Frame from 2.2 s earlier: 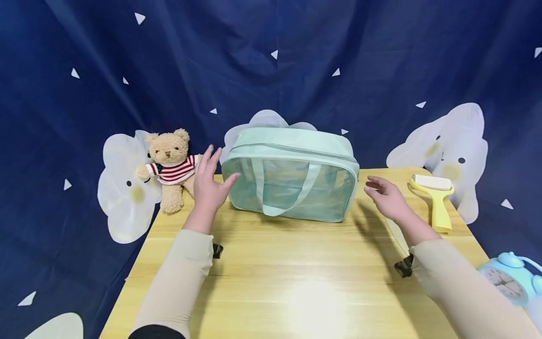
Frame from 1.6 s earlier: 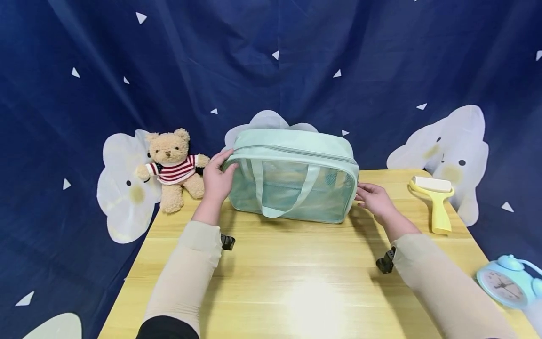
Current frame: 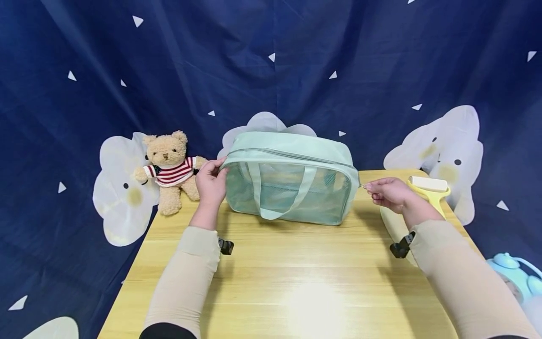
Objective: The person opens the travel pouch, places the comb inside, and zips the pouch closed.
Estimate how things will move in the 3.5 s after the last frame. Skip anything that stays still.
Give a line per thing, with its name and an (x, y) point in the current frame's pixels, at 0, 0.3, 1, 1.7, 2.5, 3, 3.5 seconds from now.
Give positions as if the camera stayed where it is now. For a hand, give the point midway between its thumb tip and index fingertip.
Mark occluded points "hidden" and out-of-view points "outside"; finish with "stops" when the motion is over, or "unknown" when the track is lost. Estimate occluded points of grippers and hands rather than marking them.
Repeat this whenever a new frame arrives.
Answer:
right hand: (365, 188) (368, 188) (369, 178) (362, 159) (336, 146) (313, 143) (289, 144)

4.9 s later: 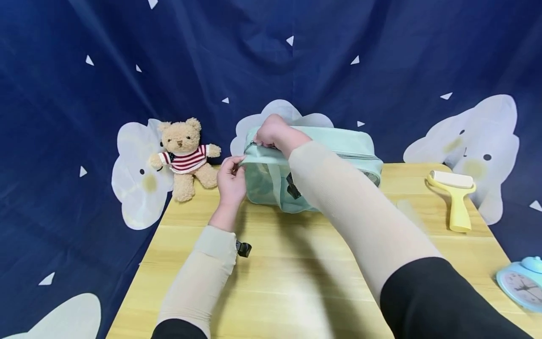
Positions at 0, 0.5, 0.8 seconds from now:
left hand: (243, 161) (241, 156) (240, 139)
right hand: (255, 141) (260, 143) (285, 133)

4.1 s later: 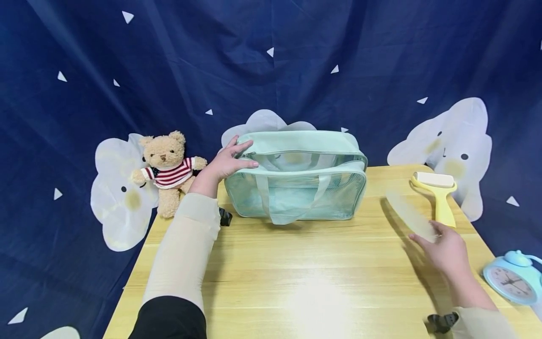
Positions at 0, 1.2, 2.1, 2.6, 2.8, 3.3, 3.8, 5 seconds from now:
pale translucent comb: (412, 217) (314, 137) hidden hidden hidden hidden hidden hidden
right hand: (423, 228) (331, 141) (307, 153) (250, 157) (251, 152) (245, 159) (242, 149) (265, 145)

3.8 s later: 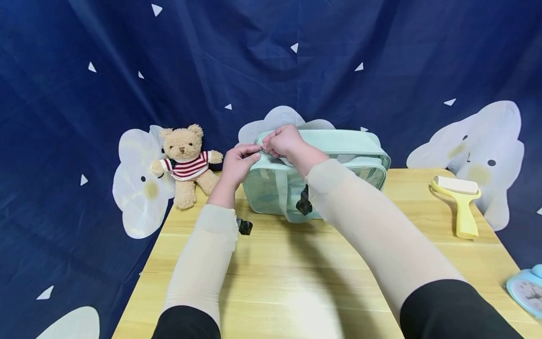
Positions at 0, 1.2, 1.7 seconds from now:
right hand: (262, 145) (285, 142) (308, 130)

